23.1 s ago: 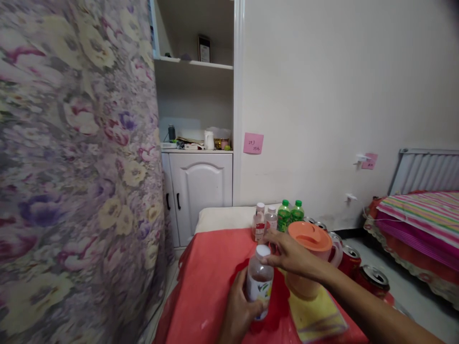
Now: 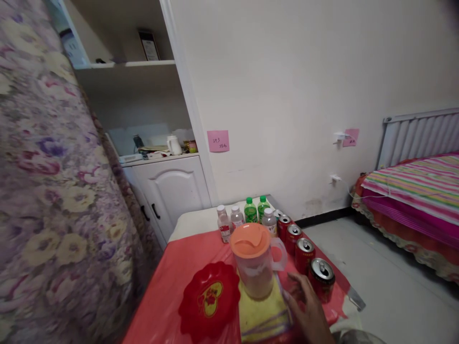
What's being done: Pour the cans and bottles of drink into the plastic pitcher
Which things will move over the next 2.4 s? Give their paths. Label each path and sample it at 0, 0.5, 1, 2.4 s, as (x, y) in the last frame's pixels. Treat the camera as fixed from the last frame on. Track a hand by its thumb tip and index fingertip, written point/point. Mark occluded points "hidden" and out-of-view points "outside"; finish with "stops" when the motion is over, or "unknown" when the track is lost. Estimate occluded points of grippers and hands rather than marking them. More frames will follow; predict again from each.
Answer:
orange pitcher lid: (250, 240) (254, 240) (250, 243) (207, 304)
right hand: (286, 291)/(286, 278) (271, 261)/(276, 242) (265, 266)/(270, 255) (277, 270)/(285, 246)

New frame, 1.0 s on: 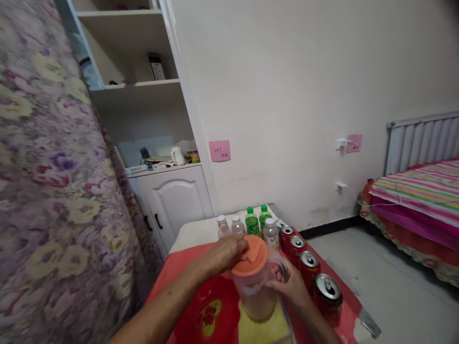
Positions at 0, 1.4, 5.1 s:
orange pitcher lid: (250, 256) (207, 322) (184, 336)
red soda can: (328, 298) (328, 298) (266, 246)
left hand: (244, 256)/(247, 260) (203, 321)/(201, 319) unknown
right hand: (267, 283)/(272, 270) (279, 287)/(287, 260) (288, 247)/(274, 226)

